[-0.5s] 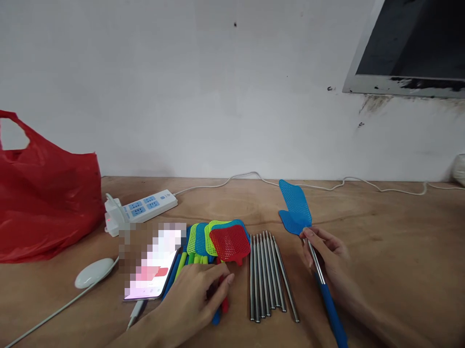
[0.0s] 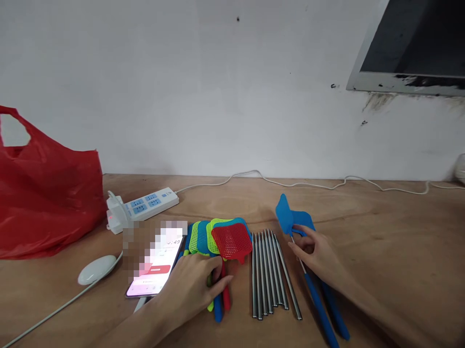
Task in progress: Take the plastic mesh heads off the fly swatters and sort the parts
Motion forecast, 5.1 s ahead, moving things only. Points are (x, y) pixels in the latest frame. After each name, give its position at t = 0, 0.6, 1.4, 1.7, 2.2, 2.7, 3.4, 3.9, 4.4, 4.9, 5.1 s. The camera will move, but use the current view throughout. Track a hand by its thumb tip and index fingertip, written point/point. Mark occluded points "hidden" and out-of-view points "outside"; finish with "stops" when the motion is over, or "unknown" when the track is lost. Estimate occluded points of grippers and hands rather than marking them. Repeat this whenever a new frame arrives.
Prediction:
red handle grip: (225, 291) (225, 291) (229, 298) (230, 300) (229, 301) (228, 291) (226, 290) (227, 283) (224, 283) (224, 280) (227, 286)
metal rod: (288, 276) (288, 276) (288, 276) (288, 276) (288, 273) (299, 262) (283, 252) (278, 251) (278, 258) (273, 253) (275, 260)
left hand: (227, 277)/(211, 287) (230, 281)/(217, 286) (235, 290)/(221, 287) (237, 291)/(219, 297) (230, 299)/(223, 306) (228, 298)/(223, 303) (226, 300)/(223, 306) (231, 292)/(238, 290) (236, 280)/(231, 291) (234, 278)/(232, 285) (237, 285)/(234, 292)
right hand: (290, 240)/(290, 232) (296, 240)/(299, 238) (286, 257)/(290, 263) (283, 261)/(292, 267) (284, 259)/(294, 267) (291, 244)/(301, 256) (294, 234)/(284, 244) (290, 238)/(283, 242) (286, 255)/(278, 253) (289, 243)/(286, 245) (284, 254)/(279, 255)

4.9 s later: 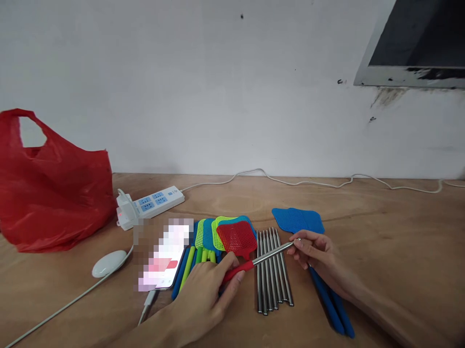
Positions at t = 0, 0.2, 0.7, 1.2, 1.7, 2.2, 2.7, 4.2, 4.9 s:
red handle grip: (230, 276) (233, 281) (238, 285) (326, 309) (338, 307) (337, 306) (357, 316) (350, 314) (350, 315)
metal rod: (278, 250) (280, 257) (281, 263) (308, 248) (308, 247) (307, 246) (295, 279) stops
red mesh head: (237, 238) (237, 238) (237, 238) (237, 240) (233, 264) (239, 256) (238, 250) (235, 247) (235, 246)
left hand: (240, 274)/(238, 281) (243, 281)/(239, 288) (250, 286)/(246, 296) (237, 268)/(240, 240) (244, 291)/(230, 237) (243, 279)/(235, 233) (245, 276)/(233, 229) (229, 242)/(226, 219) (228, 242)/(223, 218)
right hand: (294, 241)/(291, 243) (289, 252)/(284, 253) (287, 259)/(279, 259) (302, 229)/(298, 243) (298, 231)/(297, 244) (298, 228)/(289, 241) (285, 276)/(280, 280) (283, 276)/(275, 280) (283, 277)/(275, 280)

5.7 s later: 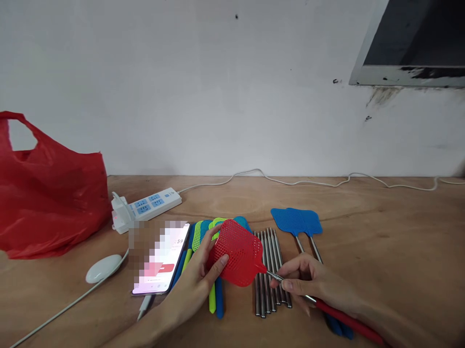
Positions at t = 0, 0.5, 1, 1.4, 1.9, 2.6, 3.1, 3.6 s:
red handle grip: (348, 321) (352, 325) (353, 324) (281, 314) (235, 281) (227, 304) (228, 313) (225, 305)
metal rod: (290, 285) (293, 288) (293, 286) (290, 259) (275, 255) (267, 276) (266, 282) (271, 266)
red mesh head: (238, 252) (240, 254) (240, 251) (300, 214) (321, 230) (314, 241) (311, 244) (321, 224)
left hand: (227, 251)/(224, 222) (229, 255)/(223, 224) (232, 256)/(226, 225) (222, 241)/(221, 223) (248, 279)/(247, 278) (253, 298)/(246, 310) (258, 301)/(250, 314) (251, 291)/(246, 303)
right hand: (280, 283)/(273, 294) (278, 281)/(269, 298) (278, 272)/(271, 291) (291, 241)/(286, 251) (289, 245)/(282, 246) (281, 260)/(280, 262) (280, 263)/(277, 265) (296, 240)/(293, 241)

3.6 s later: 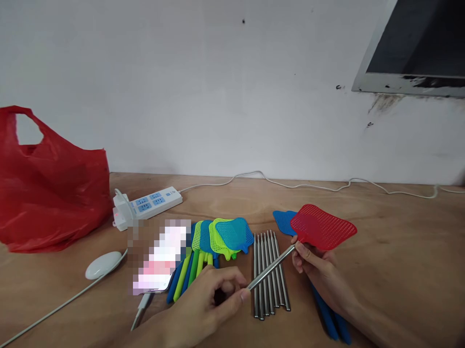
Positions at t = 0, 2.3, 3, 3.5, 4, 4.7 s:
red handle grip: (224, 304) (233, 270) (229, 269) (230, 276) (327, 303) (319, 312)
metal rod: (270, 268) (267, 246) (265, 245) (264, 243) (301, 242) (298, 256)
red mesh head: (322, 227) (311, 224) (306, 223) (294, 214) (285, 201) (285, 223)
left hand: (250, 291)/(244, 303) (236, 269)/(241, 265) (236, 268)/(240, 266) (240, 278)/(245, 268) (238, 278)/(242, 284) (225, 268)/(215, 279)

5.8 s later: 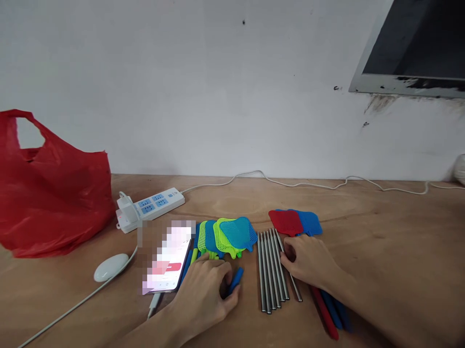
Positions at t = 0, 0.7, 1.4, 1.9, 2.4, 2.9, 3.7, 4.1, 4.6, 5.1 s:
blue handle grip: (232, 287) (236, 274) (232, 272) (231, 274) (235, 275) (231, 272) (319, 305) (330, 305) stops
metal rod: (288, 266) (293, 233) (287, 239) (278, 244) (279, 248) (272, 246) (301, 242) (298, 245) (295, 250) (294, 252)
blue mesh head: (235, 232) (235, 232) (235, 232) (235, 232) (235, 232) (235, 232) (235, 232) (237, 243) (237, 246) (240, 243)
left hand: (234, 286)/(226, 291) (236, 276)/(236, 280) (237, 272)/(240, 271) (236, 274)/(239, 275) (238, 277)/(241, 277) (236, 272)/(238, 271) (237, 272)/(245, 249) (234, 268)/(241, 254) (235, 270)/(240, 252) (234, 270)/(238, 240)
right hand: (285, 252)/(293, 259) (293, 225)/(292, 234) (291, 231)/(280, 238) (284, 236)/(274, 241) (277, 249)/(266, 251) (290, 230)/(287, 235) (292, 227)/(291, 245) (288, 229)/(288, 247) (285, 232)/(286, 253) (284, 235)/(283, 254)

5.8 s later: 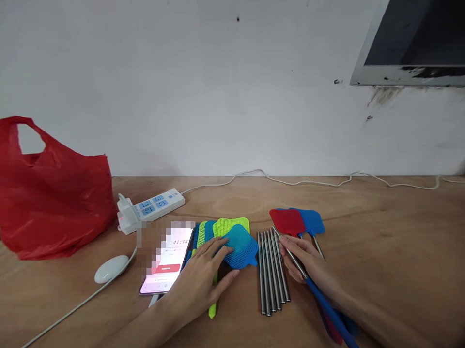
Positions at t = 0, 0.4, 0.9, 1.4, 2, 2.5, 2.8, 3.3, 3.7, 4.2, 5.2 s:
blue handle grip: (331, 312) (331, 311) (332, 312) (333, 313) (354, 322) (354, 322) (350, 322) (348, 325) (347, 331) (343, 329) (321, 324)
metal rod: (291, 255) (291, 254) (291, 255) (290, 256) (290, 280) (289, 280) (287, 277) (287, 281) (286, 284) (286, 285) (292, 267)
blue mesh head: (238, 246) (239, 251) (239, 253) (240, 251) (233, 241) (235, 241) (233, 238) (234, 241) (235, 242) (235, 243) (261, 213)
left hand: (235, 271)/(236, 253) (241, 276)/(237, 254) (240, 277)/(235, 251) (242, 277)/(235, 247) (235, 259)/(226, 245) (225, 248)/(220, 239) (219, 238)/(215, 225) (226, 244)/(222, 222) (227, 248)/(222, 222) (226, 246)/(220, 222) (215, 235)/(218, 230)
right hand: (281, 236)/(282, 256) (281, 236)/(282, 256) (280, 236)/(282, 257) (279, 238)/(281, 260) (273, 269)/(271, 293) (272, 267)/(269, 291) (271, 265)/(267, 286) (270, 267)/(264, 290) (269, 268)/(261, 292) (268, 269)/(261, 293) (280, 241)/(275, 250)

